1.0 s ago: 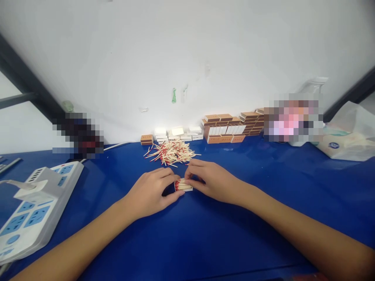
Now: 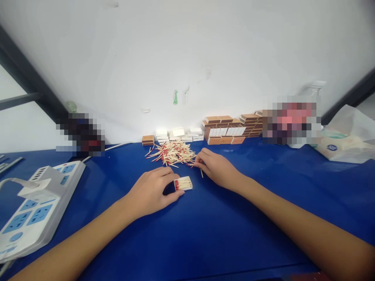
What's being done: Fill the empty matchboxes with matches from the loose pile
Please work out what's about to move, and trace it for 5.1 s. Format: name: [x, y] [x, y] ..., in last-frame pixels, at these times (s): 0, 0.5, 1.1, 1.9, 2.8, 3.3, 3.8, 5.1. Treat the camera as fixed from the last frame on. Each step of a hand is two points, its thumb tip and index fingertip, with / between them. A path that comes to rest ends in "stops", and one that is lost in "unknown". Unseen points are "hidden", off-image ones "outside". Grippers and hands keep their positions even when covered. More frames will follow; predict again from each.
white matchbox tray: [183, 183] [183, 183] [183, 183] [183, 183] [183, 183] [181, 183] [179, 180] [183, 173]
brown matchbox sleeve: [262, 112] [262, 112] [262, 112] [262, 112] [262, 112] [263, 111] [267, 99] [197, 166]
left hand: [182, 191]/[180, 180] [183, 191]/[182, 181] [183, 192]/[181, 180] [183, 191]/[181, 180] [181, 189]/[181, 180] [180, 190]/[178, 180] [179, 186]/[176, 177] [183, 182]/[180, 169]
right hand: [196, 163]/[198, 165] [198, 163]/[202, 165] [206, 166]/[210, 170] [200, 164]/[202, 165] [196, 162]/[197, 165] [257, 101]/[271, 112] [252, 104]/[271, 104] [190, 172]/[194, 168]

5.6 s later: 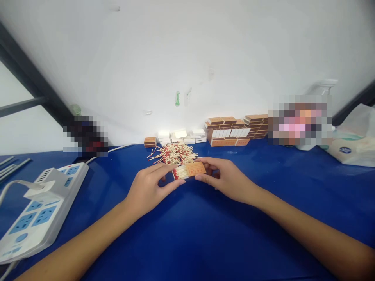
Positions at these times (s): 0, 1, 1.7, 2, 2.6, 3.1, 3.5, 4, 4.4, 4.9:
brown matchbox sleeve: [195, 169] [184, 193] [185, 178] [185, 184] [186, 184] [169, 162] [152, 137] stops
left hand: [183, 182]/[180, 166] [194, 220]/[190, 174] [185, 189]/[182, 169] [184, 192]/[185, 176] [183, 191]/[185, 180] [166, 168]/[165, 158] [151, 141]/[148, 135] [155, 142]/[156, 137] [160, 137]/[159, 131] [194, 131]/[192, 129]
right hand: [195, 176]/[193, 164] [187, 203]/[178, 199] [196, 173]/[189, 163] [196, 173]/[190, 169] [195, 175]/[191, 177] [196, 175]/[192, 175] [197, 174]/[194, 175] [198, 175]/[197, 180] stops

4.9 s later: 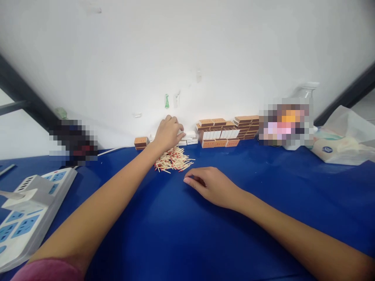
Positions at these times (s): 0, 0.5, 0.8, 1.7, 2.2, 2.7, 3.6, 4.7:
small bunch of matches: hidden hidden hidden hidden hidden [187, 170] [192, 170] [181, 193]
left hand: [184, 133]/[183, 132] [187, 133]/[185, 133] [188, 134]/[186, 135] [177, 197]/[178, 195] [176, 202]/[179, 187] [177, 203]/[181, 189] [174, 197]/[177, 181] [178, 204]/[178, 192]
right hand: [186, 180]/[187, 185] [187, 180]/[189, 185] [187, 180]/[188, 184] [200, 167]/[199, 169] [186, 167]/[183, 165] [188, 171]/[188, 169] [197, 168]/[201, 172] [187, 192]/[189, 193]

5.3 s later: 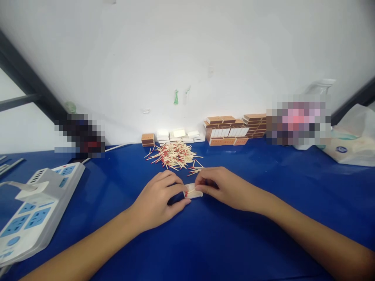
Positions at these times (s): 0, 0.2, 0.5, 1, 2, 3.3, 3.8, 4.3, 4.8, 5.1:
white matchbox tray: [193, 190] [192, 191] [193, 191] [194, 191] [194, 193] [193, 186] [188, 181] [193, 188] stops
small bunch of matches: hidden hidden hidden [199, 169] [203, 170] [191, 181] hidden hidden hidden hidden
left hand: [190, 199]/[189, 194] [190, 198]/[190, 192] [189, 197]/[192, 191] [189, 198]/[191, 194] [190, 200]/[192, 194] [189, 194]/[190, 187] [187, 188]/[184, 176] [190, 195]/[190, 180] stops
right hand: [197, 187]/[199, 192] [196, 187]/[199, 193] [195, 188]/[197, 195] [202, 172]/[201, 171] [209, 167]/[211, 171] [193, 173]/[195, 176] [191, 174]/[191, 176] [204, 170]/[207, 170] [204, 173]/[207, 177] [205, 174]/[207, 178]

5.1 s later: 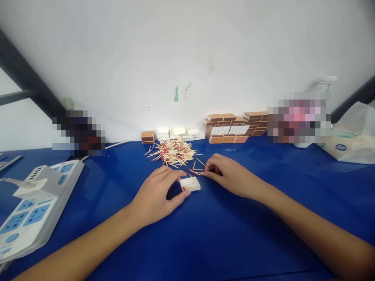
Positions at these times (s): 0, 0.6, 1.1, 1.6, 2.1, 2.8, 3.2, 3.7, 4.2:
white matchbox tray: [190, 184] [193, 188] [193, 190] [191, 185] [193, 188] [194, 186] [192, 178] stops
small bunch of matches: [197, 173] [198, 172] [195, 173] [199, 168] [192, 186] [193, 185] [191, 177] hidden hidden
left hand: [188, 192]/[188, 176] [190, 197]/[191, 180] [191, 198]/[193, 181] [188, 192]/[189, 174] [190, 196]/[192, 175] [190, 193]/[191, 173] [188, 186]/[191, 170] stops
right hand: [205, 172]/[207, 175] [204, 170]/[205, 173] [199, 173]/[202, 176] [205, 168]/[206, 173] [204, 182]/[202, 188] [200, 181]/[195, 182] [197, 174]/[194, 167] [199, 168]/[201, 174] [198, 171]/[199, 175]

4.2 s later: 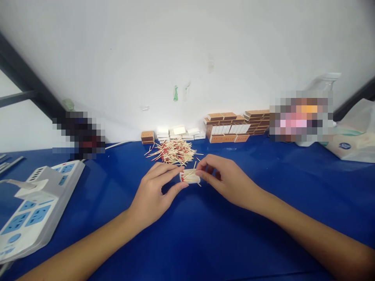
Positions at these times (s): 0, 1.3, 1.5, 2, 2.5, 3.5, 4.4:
white matchbox tray: [190, 176] [185, 175] [180, 168] [190, 182] [190, 182] [192, 187] [192, 186]
left hand: [186, 184]/[189, 170] [183, 183]/[184, 166] [179, 175]/[177, 162] [186, 188]/[187, 166] [186, 188]/[187, 167] [188, 193]/[190, 170] [188, 193]/[190, 169]
right hand: [198, 172]/[199, 176] [205, 164]/[207, 168] [198, 181]/[203, 180] [197, 175]/[197, 178] [198, 169]/[199, 171] [206, 162]/[206, 160] [193, 157]/[195, 157]

